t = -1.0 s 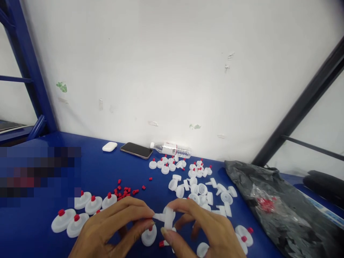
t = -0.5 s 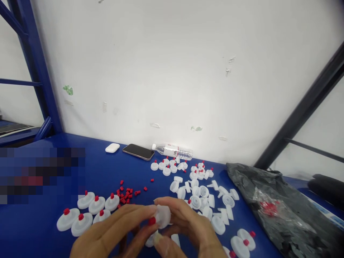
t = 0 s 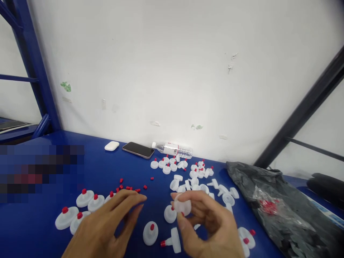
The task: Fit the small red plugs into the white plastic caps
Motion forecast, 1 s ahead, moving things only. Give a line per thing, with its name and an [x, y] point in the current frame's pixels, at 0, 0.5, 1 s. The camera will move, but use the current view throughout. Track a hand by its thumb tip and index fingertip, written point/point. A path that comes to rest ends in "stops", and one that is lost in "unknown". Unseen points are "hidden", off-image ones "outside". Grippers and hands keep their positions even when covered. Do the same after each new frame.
white plastic nozzle cap: hidden [236, 198] [243, 218]
left hand: [139, 208]/[144, 200] [105, 221]/[128, 206] [135, 208]/[140, 197]

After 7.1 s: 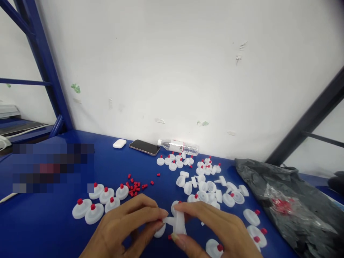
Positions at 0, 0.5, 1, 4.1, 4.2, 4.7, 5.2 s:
white plastic nozzle cap: hidden hidden [211, 192] hidden hidden [242, 208] [242, 208]
small red plug: [162, 219] hidden hidden hidden hidden [242, 219] [242, 219]
white plastic nozzle cap: hidden hidden hidden [230, 207] [229, 198] stops
small red plug: hidden hidden hidden hidden [152, 196] [159, 206] hidden

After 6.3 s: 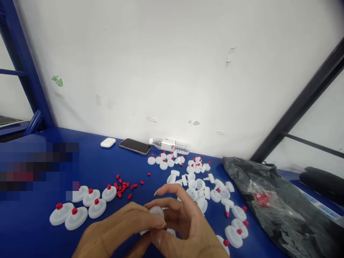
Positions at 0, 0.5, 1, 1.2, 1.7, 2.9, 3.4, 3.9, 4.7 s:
white plastic nozzle cap: [156, 215] [147, 218] [174, 205] [190, 195] [179, 218] stops
small red plug: hidden [149, 242] [166, 227] [172, 221] [182, 212] stops
white plastic nozzle cap: hidden hidden hidden hidden [197, 213] [159, 204] [153, 215] [184, 198] [199, 223]
small red plug: hidden hidden hidden hidden hidden hidden hidden [183, 204] [203, 217]
right hand: [143, 250]/[156, 198] [134, 257]/[156, 229] [163, 211]/[170, 212] [185, 191]/[181, 194] [193, 202]/[191, 201] [146, 224]/[156, 189] unknown

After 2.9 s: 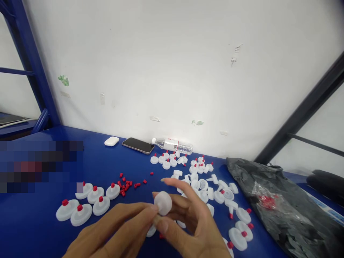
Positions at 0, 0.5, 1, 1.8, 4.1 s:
white plastic nozzle cap: [163, 203] [157, 214] [188, 198] [201, 224] hidden
small red plug: hidden hidden [187, 204] [207, 218] [207, 218]
white plastic nozzle cap: [210, 210] [210, 210] [209, 209] [208, 207] [190, 200]

